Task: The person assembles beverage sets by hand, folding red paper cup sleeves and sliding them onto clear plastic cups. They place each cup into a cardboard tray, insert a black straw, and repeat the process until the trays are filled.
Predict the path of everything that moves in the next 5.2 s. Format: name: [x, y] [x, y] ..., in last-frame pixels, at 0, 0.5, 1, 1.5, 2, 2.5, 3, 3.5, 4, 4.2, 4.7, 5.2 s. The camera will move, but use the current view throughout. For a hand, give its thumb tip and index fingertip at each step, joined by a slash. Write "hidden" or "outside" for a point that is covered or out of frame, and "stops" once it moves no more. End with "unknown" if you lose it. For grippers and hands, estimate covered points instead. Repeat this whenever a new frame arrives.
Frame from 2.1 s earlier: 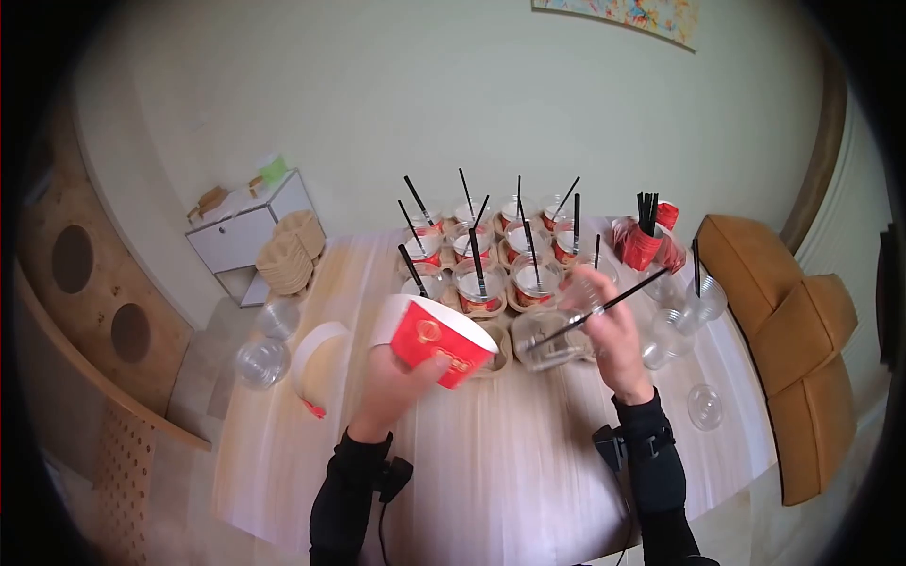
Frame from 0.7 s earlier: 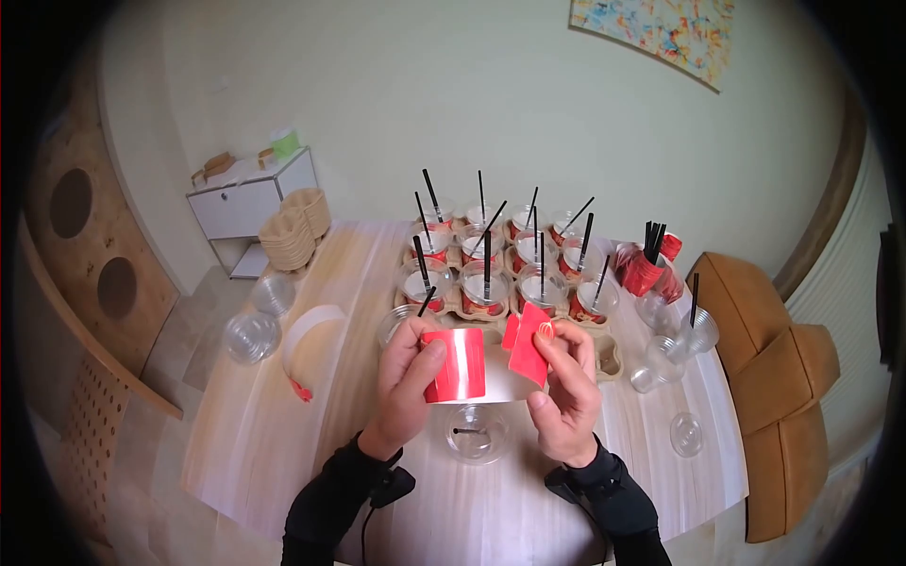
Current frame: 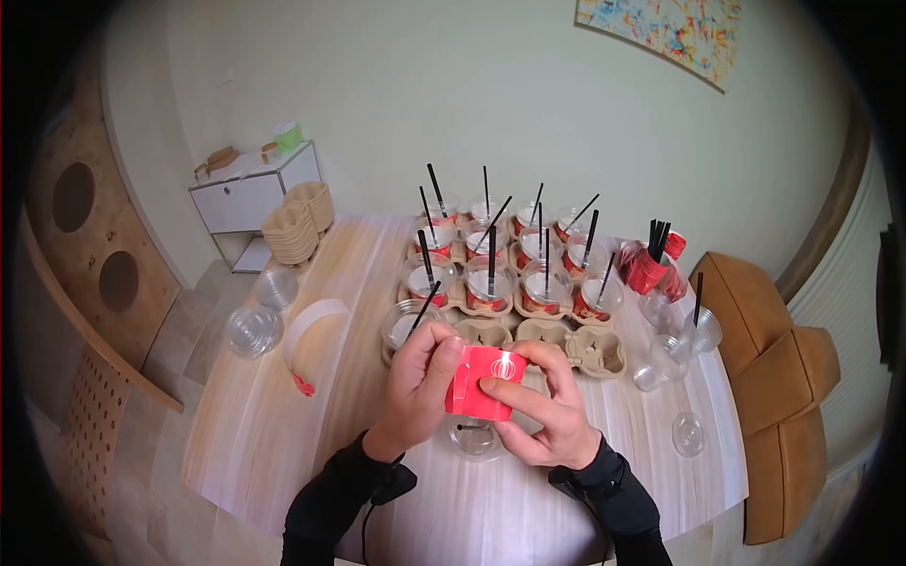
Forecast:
red paper sleeve with gold print: [484, 382] [487, 384] [490, 387] [488, 387] [495, 395] [499, 363] [425, 322] [491, 371] [492, 398] [491, 393] [482, 344] [489, 360]
clear lidded cup with straw: [478, 436] [478, 436] [478, 436] [478, 436] [478, 436] [478, 436] [479, 427] [589, 342] [523, 387] [523, 380] [486, 324] [500, 342]
left hand: [454, 338]/[458, 355] [467, 343]/[463, 357] [463, 346]/[458, 328] [462, 349]/[461, 333] [463, 355]/[479, 333] [496, 368]/[468, 309] [397, 310]/[438, 290] [509, 403]/[506, 340] [509, 431]/[520, 363] [511, 428]/[512, 352] [432, 335]/[448, 313] [466, 361]/[477, 343]
right hand: [500, 424]/[486, 385] [488, 421]/[486, 381] [482, 424]/[486, 388] [483, 424]/[483, 388] [481, 435]/[481, 393] [481, 425]/[536, 341] [466, 472]/[457, 390] [618, 364]/[621, 285] [509, 420]/[506, 347] [513, 403]/[519, 333] [472, 348]/[482, 294] [498, 355]/[522, 298]

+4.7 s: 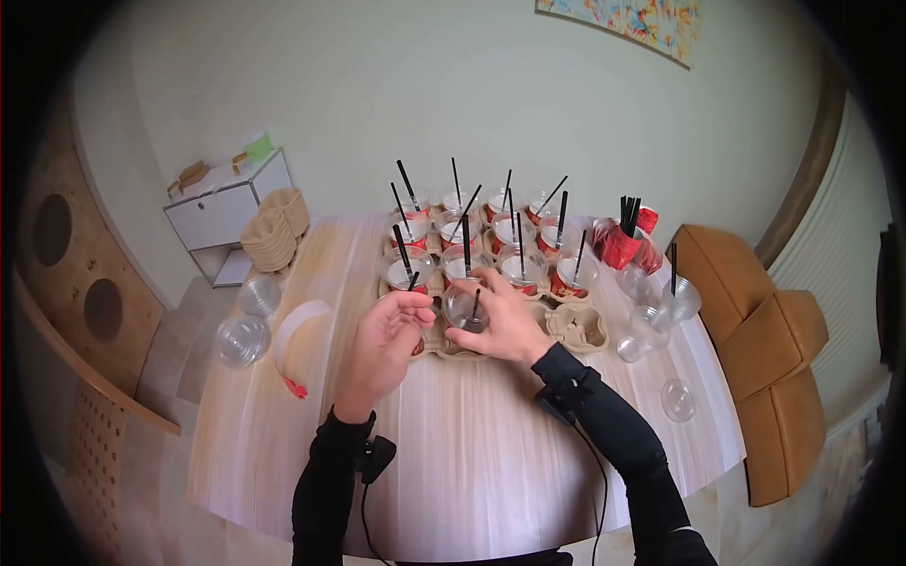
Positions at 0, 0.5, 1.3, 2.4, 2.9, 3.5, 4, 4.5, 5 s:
clear lidded cup with straw: [466, 308] [474, 325] [467, 323] stops
clear plastic cup: hidden [647, 333] [650, 325] [540, 395] [549, 406] [523, 403] [537, 403] [523, 387] [513, 379]
clear plastic lid: [678, 399] [678, 399] hidden [677, 399] [636, 408] [538, 403] [539, 400] [528, 384] [521, 376]
black straw: hidden hidden [685, 274] [685, 274] [685, 274] [685, 274] [680, 258] [642, 289] [556, 349]
left hand: [415, 323]/[428, 301] [450, 345]/[459, 326] [522, 430]/[533, 401] [532, 432]/[525, 361] [537, 443]/[535, 375] [538, 430]/[529, 372] [535, 432]/[527, 369] [522, 420]/[509, 351] [524, 418]/[505, 340]
right hand: [455, 334]/[460, 280] [481, 337]/[499, 281] [627, 323]/[637, 292] [660, 421]/[670, 377] [616, 431]/[630, 358] [516, 436]/[530, 354] [669, 254]/[680, 248] [687, 254]/[687, 259] [557, 350]/[545, 352]

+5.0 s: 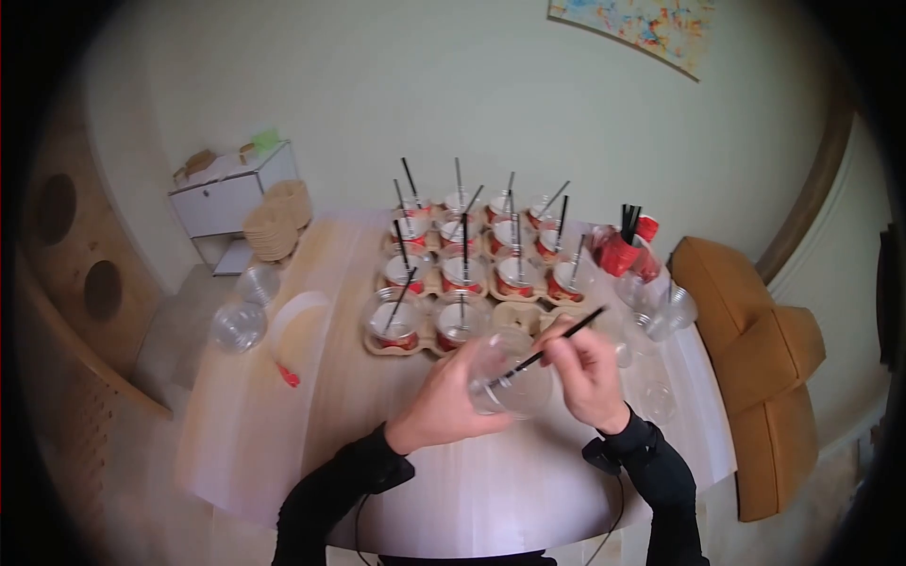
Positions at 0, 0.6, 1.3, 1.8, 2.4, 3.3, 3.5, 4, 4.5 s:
clear plastic cup: [503, 376] [440, 431] stops
clear plastic lid: [511, 374] [440, 427] stops
black straw: [546, 348] [434, 423] stops
red Lucky paper sleeve: [283, 321] [286, 317] [280, 328] [335, 311] [479, 324] [451, 356] [454, 362] [449, 366] [373, 284]
left hand: [512, 415]/[497, 337] [298, 378]/[309, 352] [276, 376]/[272, 368] [333, 315]/[336, 319] [358, 312]/[343, 257] [416, 345]/[421, 351] [428, 356]/[430, 358] [431, 359]/[437, 344] [356, 292]/[359, 253]
right hand: [547, 348]/[535, 351] [442, 465]/[426, 388] [470, 445]/[469, 352] [469, 412]/[482, 345] [580, 344]/[630, 273] [489, 391]/[471, 358] [491, 389]/[471, 357] [480, 399]/[465, 372] [486, 389]/[516, 296]

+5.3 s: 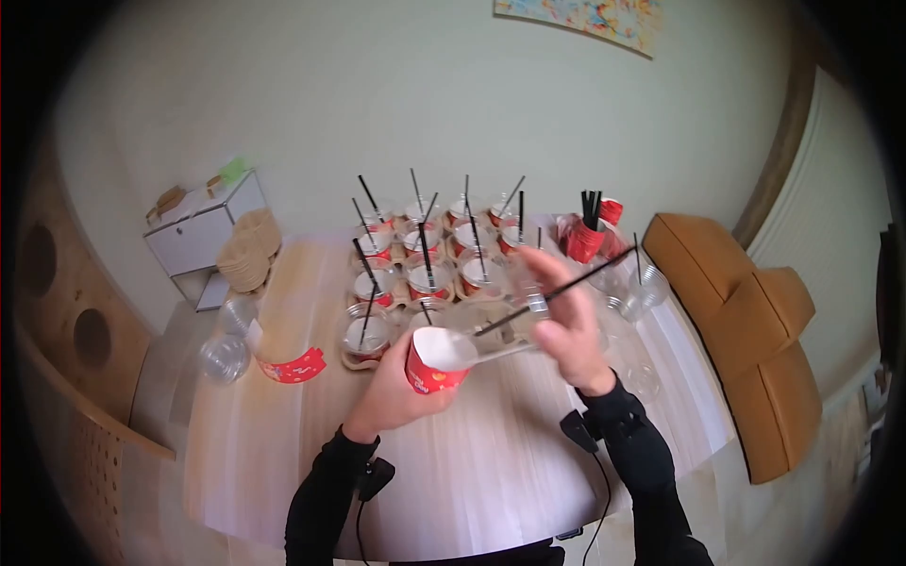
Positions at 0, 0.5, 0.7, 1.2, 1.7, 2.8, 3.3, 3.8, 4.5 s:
clear plastic cup: [512, 317] [454, 347] [506, 298] [489, 317] stops
clear plastic lid: [545, 301] [460, 339] [513, 286] [490, 311] stops
black straw: [558, 290] [477, 319] [525, 266] [492, 285] [490, 302] stops
red Lucky paper sleeve: [437, 362] [436, 371] [494, 317] [488, 331] stops
clear plastic cup: [604, 329] [604, 329] [604, 329] [604, 329] [605, 321] [465, 375] [477, 380] [448, 384] [444, 375]
clear plastic lid: [641, 379] [641, 379] [641, 379] [641, 379] [641, 379] [633, 373] [610, 365] [462, 380] [452, 371]
left hand: [457, 389]/[442, 336] [468, 389]/[430, 325] [455, 379]/[420, 310] [459, 384]/[444, 334] [470, 396]/[465, 348] [487, 413]/[457, 342] [488, 417]/[466, 345] [484, 406]/[447, 330] [462, 403]/[425, 332]
right hand: [524, 331]/[525, 248] [447, 365]/[451, 298] [497, 308]/[501, 255] [478, 337]/[485, 288] [596, 338]/[600, 294] [622, 400]/[628, 350] [604, 393]/[601, 331] [469, 415]/[442, 344] [444, 398]/[443, 335]

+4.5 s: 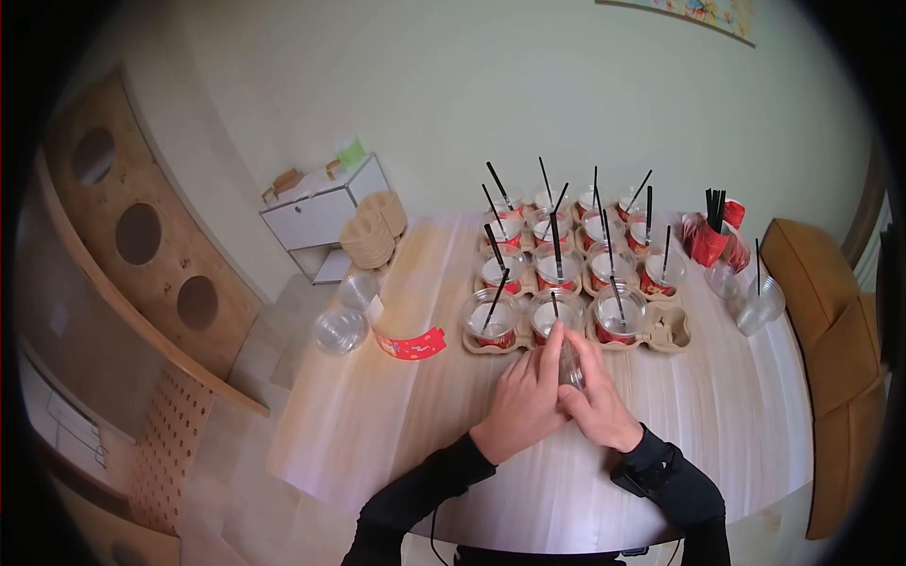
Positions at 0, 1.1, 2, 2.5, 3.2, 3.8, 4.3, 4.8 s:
red Lucky paper sleeve: [411, 345] [523, 326] [566, 348] [562, 356] [546, 359] [513, 312] [554, 343] [548, 340]
clear plastic cup: [565, 368] [556, 413] stops
clear plastic lid: [573, 365] [556, 411] stops
black straw: [757, 266] [757, 266] [757, 266] [757, 266] [757, 266] [758, 250] [777, 221] [693, 270]
left hand: [577, 399]/[553, 323] [577, 370]/[590, 354] [536, 322]/[540, 335] [533, 329]/[525, 340] [553, 335]/[553, 311] [500, 289]/[544, 285] [560, 365]/[569, 314] [554, 367]/[560, 309]
right hand: [562, 391]/[570, 328] [576, 378]/[624, 296] [593, 379]/[585, 343] [582, 384]/[566, 352] [572, 390]/[569, 348] [746, 243]/[760, 229] [783, 209]/[777, 219] [733, 244]/[711, 248]

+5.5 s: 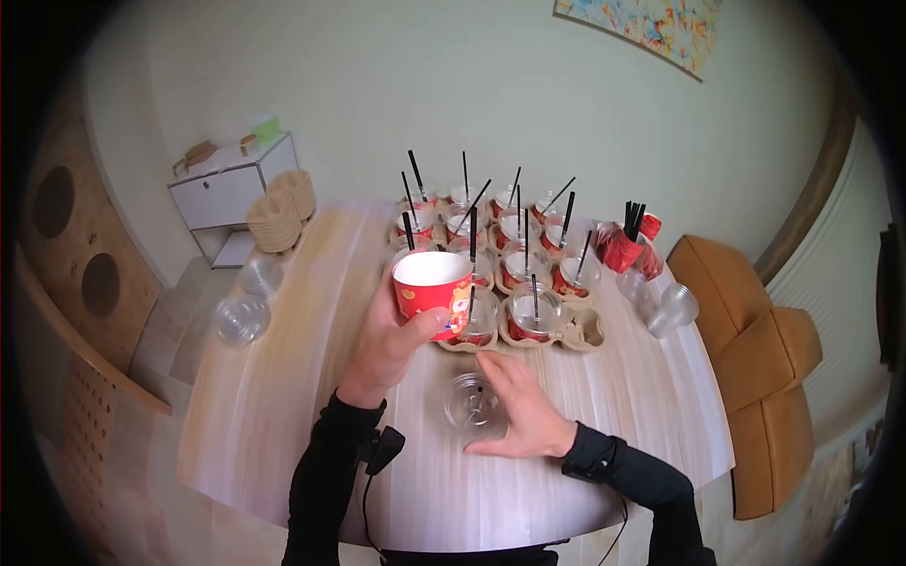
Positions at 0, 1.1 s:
red Lucky paper sleeve: [433, 294] [486, 354]
clear plastic cup: [476, 403] [512, 344]
clear plastic lid: [476, 400] [524, 337]
black straw: [477, 400] [543, 319]
left hand: [438, 308]/[432, 261] [514, 385]/[500, 327]
right hand: [470, 443]/[477, 361] [504, 370]/[513, 297]

